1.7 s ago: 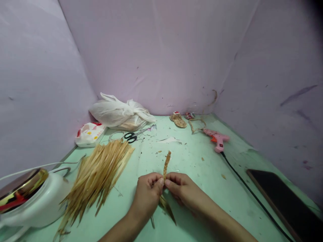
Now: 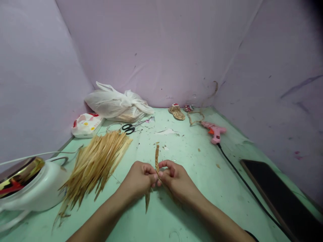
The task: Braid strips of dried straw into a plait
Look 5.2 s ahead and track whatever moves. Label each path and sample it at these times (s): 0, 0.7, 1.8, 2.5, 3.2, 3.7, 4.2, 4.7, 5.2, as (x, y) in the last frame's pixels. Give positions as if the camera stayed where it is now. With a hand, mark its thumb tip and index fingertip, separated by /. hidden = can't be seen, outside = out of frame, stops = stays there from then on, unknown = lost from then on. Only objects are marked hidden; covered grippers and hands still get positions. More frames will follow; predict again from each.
braided straw plait: (157, 163) (154, 163) (162, 161) (159, 160) (154, 160) (158, 161) (162, 160) (161, 159) (154, 171)
left hand: (158, 177)/(158, 183) (154, 174)/(154, 174) (159, 173)/(159, 174) (163, 181)/(168, 186) (162, 174)/(160, 180) (155, 175)/(153, 182) (159, 173)/(157, 181) (126, 147)/(129, 145) (141, 161)/(151, 157)
right hand: (157, 173)/(157, 170) (161, 189)/(152, 187) (160, 171)/(161, 180) (161, 168)/(163, 175) (156, 171)/(157, 179) (159, 174)/(157, 180) (161, 170)/(163, 175) (160, 169)/(163, 173) (156, 180)/(156, 187)

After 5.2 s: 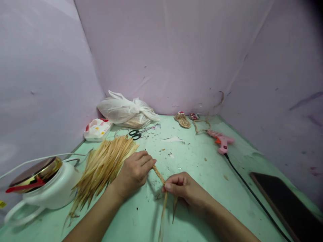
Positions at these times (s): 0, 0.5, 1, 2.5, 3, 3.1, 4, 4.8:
braided straw plait: (160, 177) (161, 181) (168, 165) (169, 162) (169, 163) (169, 163) (168, 162) (165, 163)
dried straw strip: hidden hidden hidden (134, 199) (142, 206) (142, 204) (143, 205) (145, 211)
left hand: (148, 167)/(158, 163) (151, 168)/(159, 168) (129, 155)/(128, 159) (154, 174)/(157, 176) (167, 176)/(167, 182) (167, 175)/(164, 181) (165, 170)/(163, 187) (165, 180)/(162, 184)
right hand: (163, 186)/(163, 194) (160, 193)/(162, 207) (165, 171)/(165, 178) (167, 171)/(167, 177) (167, 172)/(165, 178) (167, 172)/(165, 177) (166, 173)/(165, 178) (165, 178)/(163, 185)

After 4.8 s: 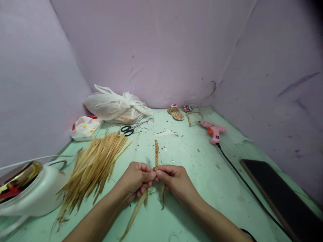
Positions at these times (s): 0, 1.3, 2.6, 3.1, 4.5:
dried straw strip: (137, 208) (154, 207) (156, 211) (154, 210) (173, 211)
left hand: (157, 174)/(154, 179) (155, 171)/(152, 175) (163, 173)/(159, 178) (158, 175)/(158, 161) (161, 173)/(158, 180)
right hand: (157, 173)/(155, 180) (159, 187)/(151, 174) (161, 172)/(164, 178) (161, 170)/(163, 175) (156, 170)/(162, 176)

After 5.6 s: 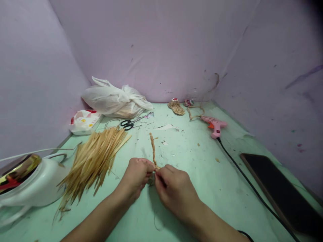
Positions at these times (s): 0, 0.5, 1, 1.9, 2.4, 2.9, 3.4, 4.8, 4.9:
braided straw plait: (153, 151) (160, 149) (170, 160) (158, 154) (156, 154) (149, 153) (152, 153) (158, 155) (158, 155)
dried straw strip: hidden (163, 178) (183, 213) (183, 209) (180, 206) (156, 164) (158, 165) (173, 210) (173, 210)
left hand: (155, 169)/(151, 171) (154, 163)/(151, 169) (168, 180)/(159, 187) (161, 166)/(158, 175) (161, 166)/(154, 172) (153, 161)/(149, 164) (154, 163)/(149, 165) (159, 172)/(157, 178) (158, 173)/(156, 176)
right hand: (159, 174)/(158, 183) (162, 161)/(160, 162) (163, 157)/(166, 162) (159, 170)/(161, 178) (158, 164)/(158, 170) (159, 167)/(160, 170) (160, 169)/(163, 172) (155, 169)/(158, 178) (155, 171)/(158, 180)

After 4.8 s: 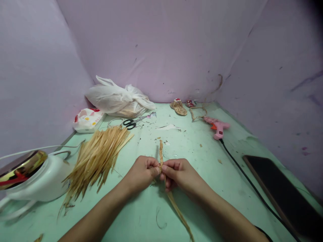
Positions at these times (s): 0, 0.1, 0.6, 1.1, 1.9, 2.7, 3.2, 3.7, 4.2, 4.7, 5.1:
braided straw plait: (161, 154) (161, 155) (165, 149) (165, 148) (165, 149) (165, 149) (163, 150) (164, 150) (163, 151) stops
dried straw strip: (177, 208) (176, 208) (179, 204) (175, 202) (173, 200) (176, 200) (176, 202) (177, 203) (176, 203) (176, 204) (179, 204)
dried straw strip: hidden hidden hidden hidden hidden (145, 169) (145, 155) (151, 162) (152, 166) (153, 168) (137, 201)
left hand: (162, 171)/(160, 177) (161, 172)/(159, 175) (157, 165)/(158, 172) (151, 157)/(151, 159) (124, 142)/(124, 143) (153, 169)/(156, 165) (146, 155)/(150, 156) (151, 160)/(151, 166) (153, 165)/(154, 169) (157, 167)/(157, 172) (158, 168)/(154, 174)
right hand: (158, 168)/(161, 177) (158, 170)/(162, 178) (164, 162)/(165, 170) (163, 161)/(164, 168) (162, 161)/(163, 169) (164, 163)/(164, 171) (162, 164)/(162, 171) (162, 163)/(163, 171) (162, 163)/(163, 172) (161, 165)/(161, 173) (161, 166)/(161, 174)

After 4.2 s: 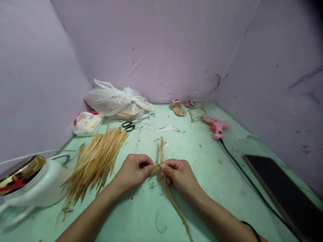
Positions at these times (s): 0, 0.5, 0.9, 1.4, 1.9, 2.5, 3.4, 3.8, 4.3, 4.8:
dried straw strip: (176, 206) (176, 207) (178, 208) (180, 209) (182, 209) (182, 208) (185, 206) (188, 204) (191, 201) (188, 197)
dried straw strip: (150, 169) (151, 170) (135, 205) (140, 206) (166, 207) (173, 209) (176, 212) (180, 212) (196, 211) (181, 214)
left hand: (152, 168)/(153, 172) (156, 169)/(155, 175) (157, 170)/(153, 177) (157, 173)/(153, 174) (161, 171)/(159, 177) (163, 170)/(156, 173) (162, 172)/(157, 173) (159, 172)/(154, 180) (161, 167)/(156, 177) (164, 170)/(158, 177)
right hand: (161, 165)/(161, 174) (159, 167)/(160, 176) (159, 168)/(160, 177) (160, 171)/(157, 180) (161, 169)/(159, 178) (159, 168)/(159, 175) (162, 172)/(164, 179) (165, 172)/(169, 180) (164, 172)/(165, 176) (167, 174)/(165, 180)

